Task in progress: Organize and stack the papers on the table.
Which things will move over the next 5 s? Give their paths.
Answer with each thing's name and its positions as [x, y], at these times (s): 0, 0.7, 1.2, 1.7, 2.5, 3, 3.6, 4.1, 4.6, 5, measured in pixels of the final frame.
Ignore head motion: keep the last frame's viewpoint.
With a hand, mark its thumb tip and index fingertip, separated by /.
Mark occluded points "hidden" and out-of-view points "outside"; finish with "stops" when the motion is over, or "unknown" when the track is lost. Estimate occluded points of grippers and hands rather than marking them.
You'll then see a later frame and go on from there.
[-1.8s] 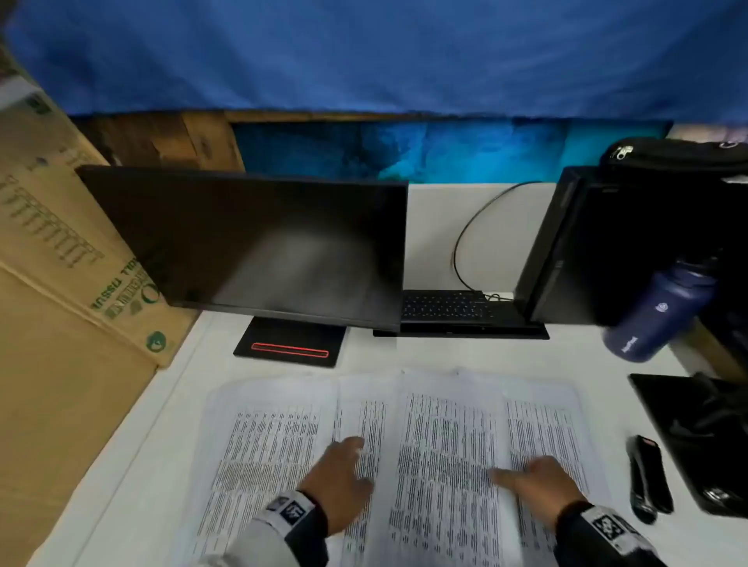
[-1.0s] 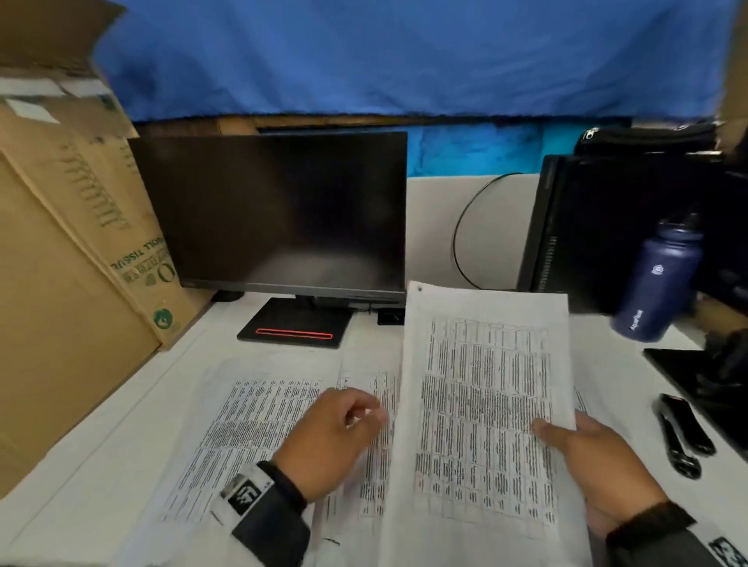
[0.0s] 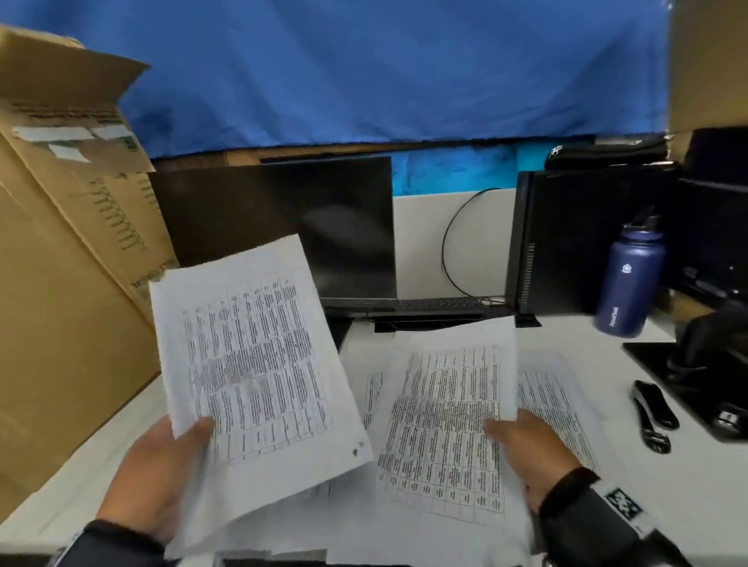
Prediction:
stack of printed papers: [444, 433] [395, 429] [409, 358] [493, 363] [541, 392] [568, 408] [578, 405] [585, 406] [551, 397] [469, 368]
bunch of printed sheets: [226, 439] [226, 439] [226, 439] [226, 439] [285, 436] [252, 431] [196, 228] [335, 462] [289, 403] [291, 337]
left hand: [219, 416]/[225, 419] [352, 458]/[336, 424] [343, 413]/[329, 381] [328, 425]/[320, 421] [230, 431]/[215, 429] [199, 407]/[202, 380] [132, 250]/[131, 253] [288, 439]/[278, 424] [253, 386]/[255, 370] [220, 358]/[225, 330]
right hand: [483, 426]/[484, 420] [447, 437]/[445, 414] [463, 395]/[473, 351] [519, 393]/[534, 367] unknown

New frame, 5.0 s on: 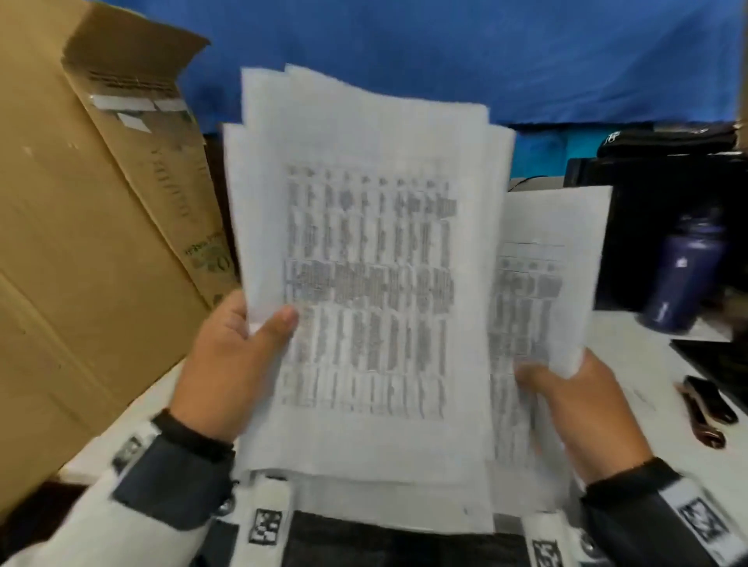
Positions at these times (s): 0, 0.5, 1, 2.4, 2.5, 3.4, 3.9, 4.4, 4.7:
stack of printed papers: [532, 339] [425, 289] [432, 352] [425, 358] [427, 351] [262, 382] [281, 376] [287, 378] [294, 380]
bunch of printed sheets: hidden hidden [602, 408] [602, 408] [602, 408] [564, 405] [515, 417] [520, 417] [524, 416]
left hand: [292, 310]/[297, 284] [346, 321]/[342, 298] [360, 362]/[362, 344] [365, 386]/[369, 363] [363, 388]/[371, 367] [233, 430]/[237, 416] [241, 423]/[245, 416] [248, 429]/[249, 422] [252, 430]/[256, 426]
right hand: [519, 368]/[515, 343] [479, 344]/[477, 302] [497, 359]/[499, 320] [430, 250]/[413, 156] [494, 246]/[535, 140] [635, 407]/[637, 412] [578, 424]/[584, 426] [580, 421]/[585, 422] [575, 420]/[580, 418]

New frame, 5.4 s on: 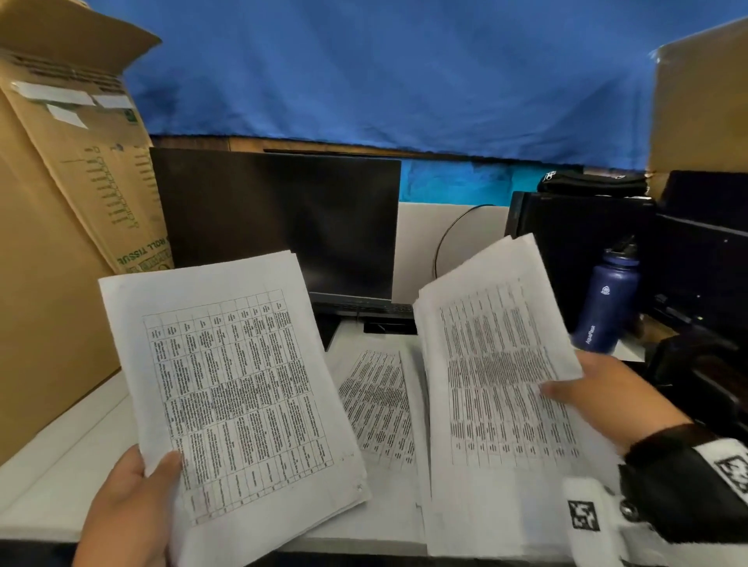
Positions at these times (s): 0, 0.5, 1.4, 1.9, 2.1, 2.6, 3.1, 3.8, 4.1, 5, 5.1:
stack of printed papers: [234, 403] [381, 397] [411, 386] [500, 349] [603, 343] [622, 377] [632, 391] [544, 385] [466, 390] [374, 381] [371, 380]
bunch of printed sheets: [503, 374] [414, 379] hidden hidden hidden hidden hidden hidden hidden hidden hidden
bunch of printed sheets: hidden hidden hidden hidden [477, 453] [480, 444] [416, 370] [363, 320] [392, 371] hidden hidden
left hand: [177, 446]/[190, 441] [296, 418]/[312, 413] [331, 417]/[338, 380] [351, 391]/[359, 406] [398, 408]/[374, 418] [436, 456]/[412, 453] [353, 361]/[343, 364] [287, 337]/[288, 333] [320, 406]/[327, 389] [287, 387]/[301, 371] [291, 403]/[305, 387]
right hand: [543, 388]/[533, 374] [472, 391]/[460, 369] [488, 378]/[480, 341] [515, 387]/[520, 392] [629, 379]/[642, 381] [637, 409]/[641, 418] [653, 425]/[656, 433] [557, 414]/[565, 417] [486, 383]/[459, 397] [445, 357]/[435, 331] [431, 370]/[424, 352]

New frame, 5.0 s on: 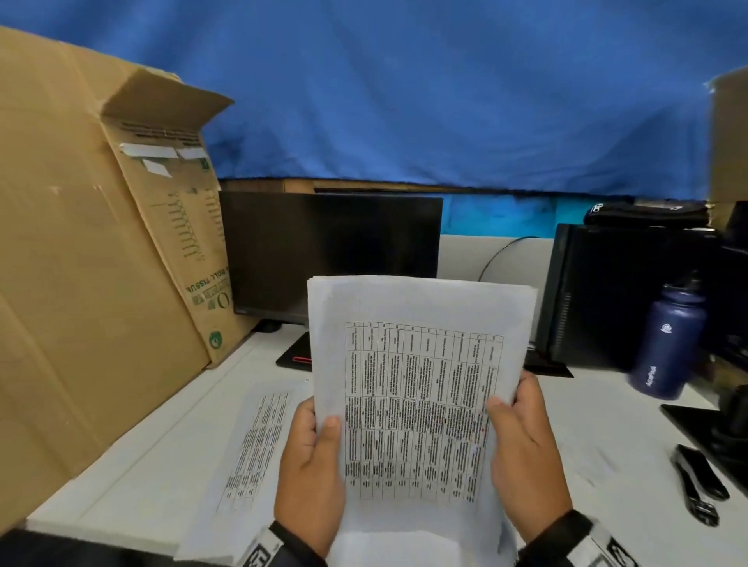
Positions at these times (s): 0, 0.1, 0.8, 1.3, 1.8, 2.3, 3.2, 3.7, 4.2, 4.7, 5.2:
stack of printed papers: [418, 415] [414, 413] [593, 405] [634, 429] [611, 437] [607, 434] [590, 439] [609, 434] [528, 422] [421, 378] [456, 413]
bunch of printed sheets: [432, 440] [432, 440] [432, 440] [435, 451] [423, 467] [380, 474] [389, 481] [357, 376] [358, 346] [412, 360] hidden
left hand: [335, 415]/[348, 401] [338, 431]/[351, 416] [396, 412]/[384, 425] [403, 457]/[381, 440] [377, 452]/[374, 435] [334, 467]/[320, 461] [330, 469]/[331, 473] [311, 380]/[308, 357] [305, 387]/[303, 363] [363, 408]/[358, 390] [374, 426]/[347, 373]
right hand: [490, 395]/[479, 368] [475, 407]/[468, 389] [593, 447]/[611, 448] [640, 469]/[659, 454] [623, 472]/[644, 456] [617, 480]/[631, 460] [594, 480]/[621, 494] [613, 472]/[634, 474] [532, 462]/[532, 437] [521, 393]/[494, 388] [529, 406]/[541, 359]

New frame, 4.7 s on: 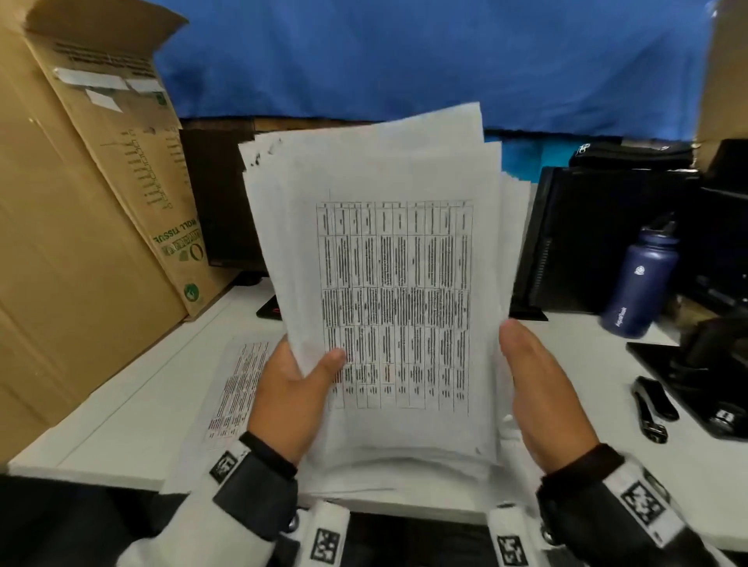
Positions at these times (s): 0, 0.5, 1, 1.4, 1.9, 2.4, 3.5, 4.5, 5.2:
stack of printed papers: [395, 316] [429, 348] [426, 358] [433, 358] [410, 355] [411, 352] [428, 364] [523, 352] [515, 355]
bunch of printed sheets: [237, 392] [237, 392] [237, 392] [237, 392] [237, 392] [237, 392] [237, 392] [312, 391] [280, 395]
left hand: [338, 348]/[333, 331] [349, 364]/[321, 313] [347, 388]/[357, 364] [356, 408]/[362, 382] [353, 419]/[360, 389] [360, 407]/[359, 384] [361, 427]/[368, 410] [268, 392]/[257, 388] [246, 382]/[227, 384]
right hand: [493, 326]/[467, 323] [501, 339]/[515, 293] [511, 326]/[511, 257] [504, 303]/[583, 220] [417, 296]/[414, 241] [401, 241]/[400, 209] [490, 373]/[481, 354] [556, 379]/[562, 370] [550, 380]/[556, 373]

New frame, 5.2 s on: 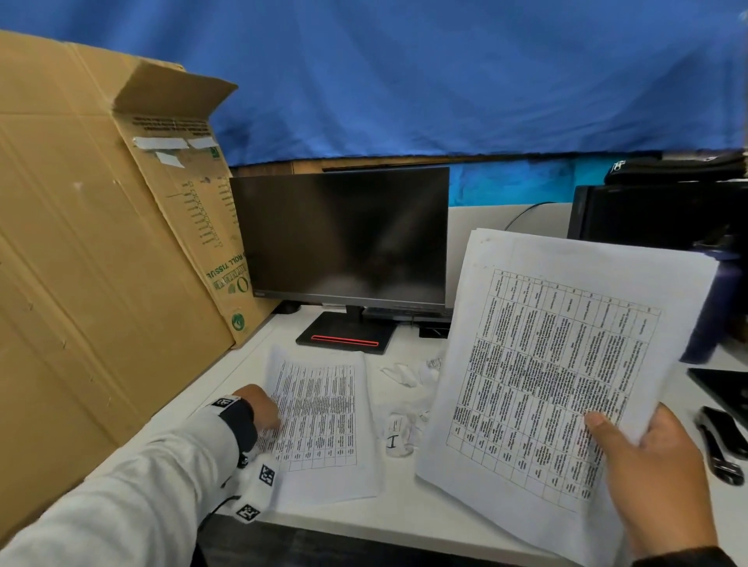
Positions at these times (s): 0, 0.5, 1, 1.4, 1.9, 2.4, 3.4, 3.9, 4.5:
stack of printed papers: [552, 383] [561, 364] [450, 381] [448, 376] [443, 381] [443, 383] [430, 355] [438, 362] [453, 392]
bunch of printed sheets: [318, 421] [304, 322] [417, 369] hidden hidden hidden hidden hidden hidden
left hand: [287, 407]/[270, 410] [267, 343]/[277, 317] [379, 388]/[382, 366] [398, 403]/[378, 369] [360, 323]/[366, 284] [373, 401]/[384, 369] [367, 291]/[387, 293] [379, 393]/[390, 365] [368, 367]/[382, 346]
right hand: [591, 410]/[597, 402] [601, 390]/[607, 368] [481, 362]/[475, 362] [518, 383]/[514, 358] [537, 305]/[574, 207] [518, 357]/[507, 321] [514, 343]/[500, 333] [520, 383]/[507, 365] [555, 339]/[539, 318]

